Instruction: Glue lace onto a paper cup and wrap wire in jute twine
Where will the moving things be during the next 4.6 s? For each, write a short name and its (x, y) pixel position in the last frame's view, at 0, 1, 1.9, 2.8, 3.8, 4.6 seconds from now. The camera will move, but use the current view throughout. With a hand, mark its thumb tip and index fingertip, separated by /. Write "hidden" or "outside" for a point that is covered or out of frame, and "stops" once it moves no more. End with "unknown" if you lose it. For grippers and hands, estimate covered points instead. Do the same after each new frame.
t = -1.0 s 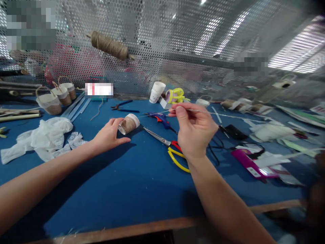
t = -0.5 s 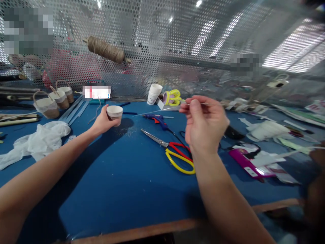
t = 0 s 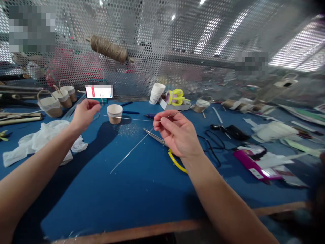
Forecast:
thin silver wire strands: (158, 123) (142, 135) (153, 130) (151, 130) (153, 131) (150, 130)
left hand: (145, 112)/(142, 107) (177, 139)/(173, 141) (180, 144)/(167, 147) (178, 141)/(174, 147) (176, 140)/(174, 145) (171, 135)/(171, 143)
right hand: (198, 120)/(201, 117) (178, 135)/(179, 136) (178, 135)/(180, 138) (179, 134)/(183, 133) (181, 131)/(188, 131) (183, 130)/(190, 129)

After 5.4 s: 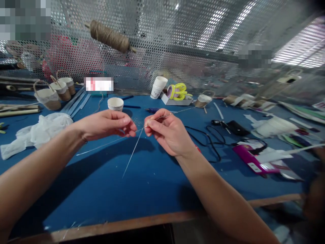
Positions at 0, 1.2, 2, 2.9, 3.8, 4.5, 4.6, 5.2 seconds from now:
left hand: (176, 127)/(175, 135) (172, 134)/(176, 141) (174, 132)/(179, 138) (177, 136)/(172, 146) (172, 139)/(180, 147) (175, 132)/(172, 141) (175, 130)/(176, 140) (172, 134)/(167, 141)

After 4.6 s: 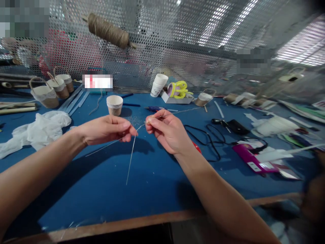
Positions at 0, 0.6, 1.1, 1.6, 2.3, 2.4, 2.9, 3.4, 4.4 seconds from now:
thin silver wire strands: (149, 123) (150, 123) (152, 123) (151, 123) (153, 121) (154, 120) (154, 121) (154, 119) (157, 118)
left hand: (175, 129)/(175, 139) (171, 133)/(166, 140) (175, 139)/(168, 143) (173, 134)/(174, 146) (172, 135)/(165, 142) (173, 131)/(171, 142) (168, 134)/(162, 140) (174, 136)/(167, 145) (170, 135)/(163, 139)

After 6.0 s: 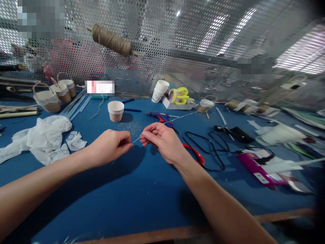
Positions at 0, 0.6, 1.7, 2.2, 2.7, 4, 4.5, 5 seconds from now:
thin silver wire strands: (158, 126) (154, 126) (157, 126) (163, 123) (162, 122) (160, 123) (162, 120) (164, 122)
left hand: (170, 144)/(164, 149) (174, 144)/(170, 149) (175, 144)/(170, 148) (176, 145)/(168, 148) (180, 146)/(173, 152) (176, 145)/(177, 151) (176, 145)/(168, 148) (180, 151)/(170, 154)
right hand: (180, 131)/(184, 131) (185, 128)/(187, 131) (185, 126)/(188, 128) (184, 127)/(188, 130) (187, 125)/(192, 128) (187, 124)/(192, 126) (187, 123)/(191, 126) (189, 123)/(193, 126)

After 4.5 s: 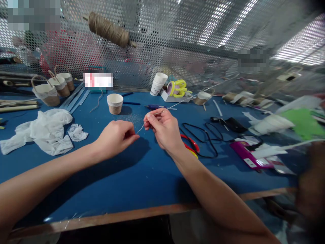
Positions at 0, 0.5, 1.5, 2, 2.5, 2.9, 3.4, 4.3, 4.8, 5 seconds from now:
thin silver wire strands: (162, 111) (165, 112) (166, 110) (169, 112) (167, 111) (170, 110) (170, 110) (172, 109) (174, 109) (175, 110)
left hand: (176, 134)/(169, 137) (180, 139)/(170, 143) (175, 126)/(172, 135) (178, 136)/(169, 140) (176, 130)/(174, 140) (175, 129)/(169, 135) (180, 135)/(169, 142) stops
right hand: (186, 113)/(189, 116) (188, 113)/(192, 116) (189, 111)/(192, 114) (187, 113)/(191, 115) (190, 111)/(195, 113) (192, 110)/(196, 112) (192, 111)/(196, 113) (192, 110)/(196, 113) (196, 109)/(201, 111) (196, 109)/(201, 111)

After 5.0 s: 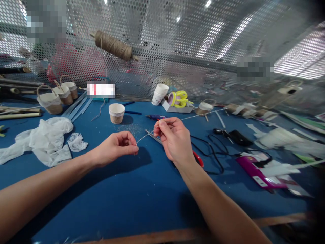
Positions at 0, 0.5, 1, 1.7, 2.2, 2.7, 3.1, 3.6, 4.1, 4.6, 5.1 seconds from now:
left hand: (178, 148)/(172, 147) (177, 141)/(173, 150) (175, 145)/(167, 148) (174, 144)/(169, 144) (180, 146)/(173, 151) (175, 146)/(168, 146) (170, 142)/(166, 145) (179, 148)/(171, 155) (173, 141)/(168, 143) (172, 132)/(176, 143) (177, 147)/(170, 157)

